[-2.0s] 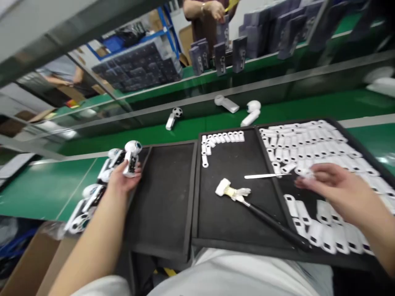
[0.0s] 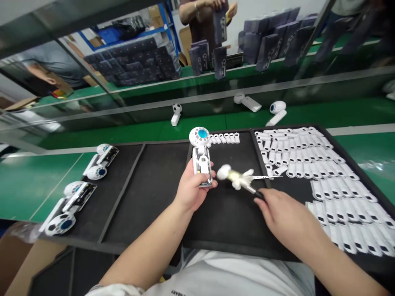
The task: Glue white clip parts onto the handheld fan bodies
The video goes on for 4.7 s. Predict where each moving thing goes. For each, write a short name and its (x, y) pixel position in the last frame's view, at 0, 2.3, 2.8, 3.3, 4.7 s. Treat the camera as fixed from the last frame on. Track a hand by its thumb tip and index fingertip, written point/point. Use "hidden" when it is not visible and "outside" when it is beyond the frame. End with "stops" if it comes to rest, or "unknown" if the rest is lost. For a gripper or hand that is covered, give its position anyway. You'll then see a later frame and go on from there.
hammer with padded white head: (250, 188) (254, 212) (254, 212) (254, 212) (242, 192)
white handheld fan body: (201, 156) (183, 123) stops
white handheld fan body: (62, 219) hidden (94, 172) (168, 173) (210, 150)
white plastic clip: (204, 167) (179, 127) stops
white plastic clip: hidden (302, 184) (314, 190) hidden (213, 166)
right hand: (263, 200)/(262, 201) (294, 190)/(299, 187) (317, 193)/(316, 189) unknown

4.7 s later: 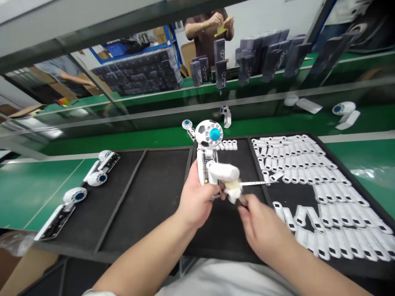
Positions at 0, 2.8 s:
hammer with padded white head: (239, 197) (240, 213)
white handheld fan body: (209, 156) (204, 130)
white handheld fan body: (64, 212) (214, 173)
white plastic clip: (212, 171) (183, 136)
left hand: (220, 187)/(212, 165) (226, 204)/(213, 173)
right hand: (252, 210)/(247, 213) (245, 200)/(244, 193)

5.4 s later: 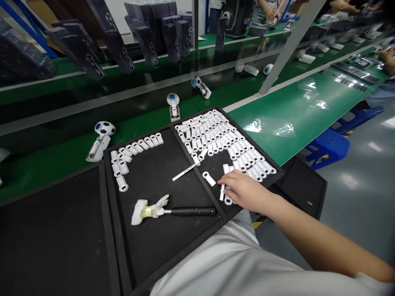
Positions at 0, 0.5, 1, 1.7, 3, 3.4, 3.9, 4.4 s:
hammer with padded white head: (173, 211) (173, 211) (173, 211) (173, 221) (187, 209) (176, 223) (194, 206) (185, 207)
white handheld fan body: hidden hidden (71, 220) (126, 188) (88, 193) (94, 204) (119, 202) (114, 201)
white plastic clip: (223, 192) (220, 195) (190, 192) (137, 205) (90, 215) (97, 222) (129, 216) (125, 212)
right hand: (227, 190)/(218, 184) (216, 194)/(215, 188) (191, 191)/(195, 181) (175, 221)/(172, 203) (189, 229)/(189, 223) (186, 232)/(184, 222) (195, 219)/(194, 208) (195, 217)/(190, 209)

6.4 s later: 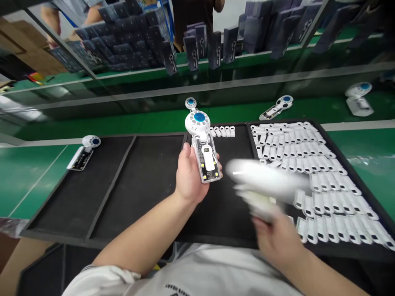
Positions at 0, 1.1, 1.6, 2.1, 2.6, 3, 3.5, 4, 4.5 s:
hammer with padded white head: hidden (266, 211) (241, 210) (238, 211) stops
white handheld fan body: (204, 146) (208, 149) (197, 153) (204, 156) (204, 162) (203, 163) (207, 167) (212, 167) (220, 168)
white plastic clip: (208, 158) (209, 162) (194, 164) (205, 174) (203, 179) (199, 177) (204, 182) (208, 182) (218, 183)
left hand: (187, 142)/(208, 149) (187, 146)/(208, 150) (202, 178)/(204, 159) (212, 190)/(210, 164) (209, 185)/(210, 170) (204, 181)/(209, 175) (207, 184)/(214, 175) (211, 183)/(221, 171) (226, 201)/(230, 177)

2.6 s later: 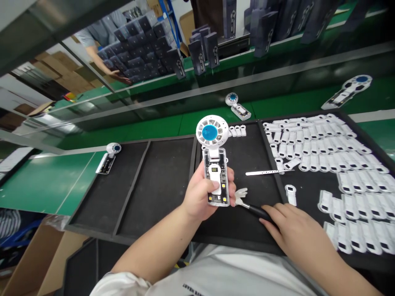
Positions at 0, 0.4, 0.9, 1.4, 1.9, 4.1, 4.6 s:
hammer with padded white head: (254, 210) (255, 210) (255, 211) (254, 211) (256, 212) (256, 193) (251, 201)
white handheld fan body: (215, 160) (213, 162) (218, 165) (223, 165) (231, 166) (214, 141) (206, 147)
white plastic clip: (215, 178) (210, 176) (215, 180) (219, 181) (230, 181) (217, 153) (209, 158)
left hand: (221, 183)/(221, 168) (216, 180)/(220, 173) (218, 182)/(225, 173) (223, 182)/(233, 169) (239, 199)/(242, 175) (188, 143)/(215, 145) (186, 147)/(208, 148)
right hand: (265, 216)/(263, 209) (264, 217)/(263, 210) (264, 217)/(263, 210) (265, 217)/(262, 210) (265, 216)/(262, 209) (278, 218)/(267, 208) (261, 223)/(254, 211)

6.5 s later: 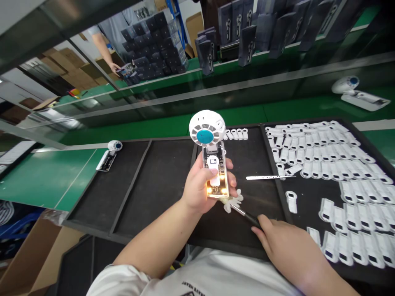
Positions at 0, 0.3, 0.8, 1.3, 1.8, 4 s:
hammer with padded white head: (248, 216) (247, 216) (248, 216) (259, 226) (279, 244) (249, 202)
white handheld fan body: (213, 155) (213, 156) (214, 157) (212, 152) (217, 151) (212, 106)
white plastic clip: (214, 169) (213, 171) (214, 172) (213, 165) (219, 163) (210, 111)
left hand: (219, 171)/(218, 158) (220, 172)/(217, 159) (221, 173)/(219, 160) (190, 145)/(215, 148) (185, 146)/(215, 146) unknown

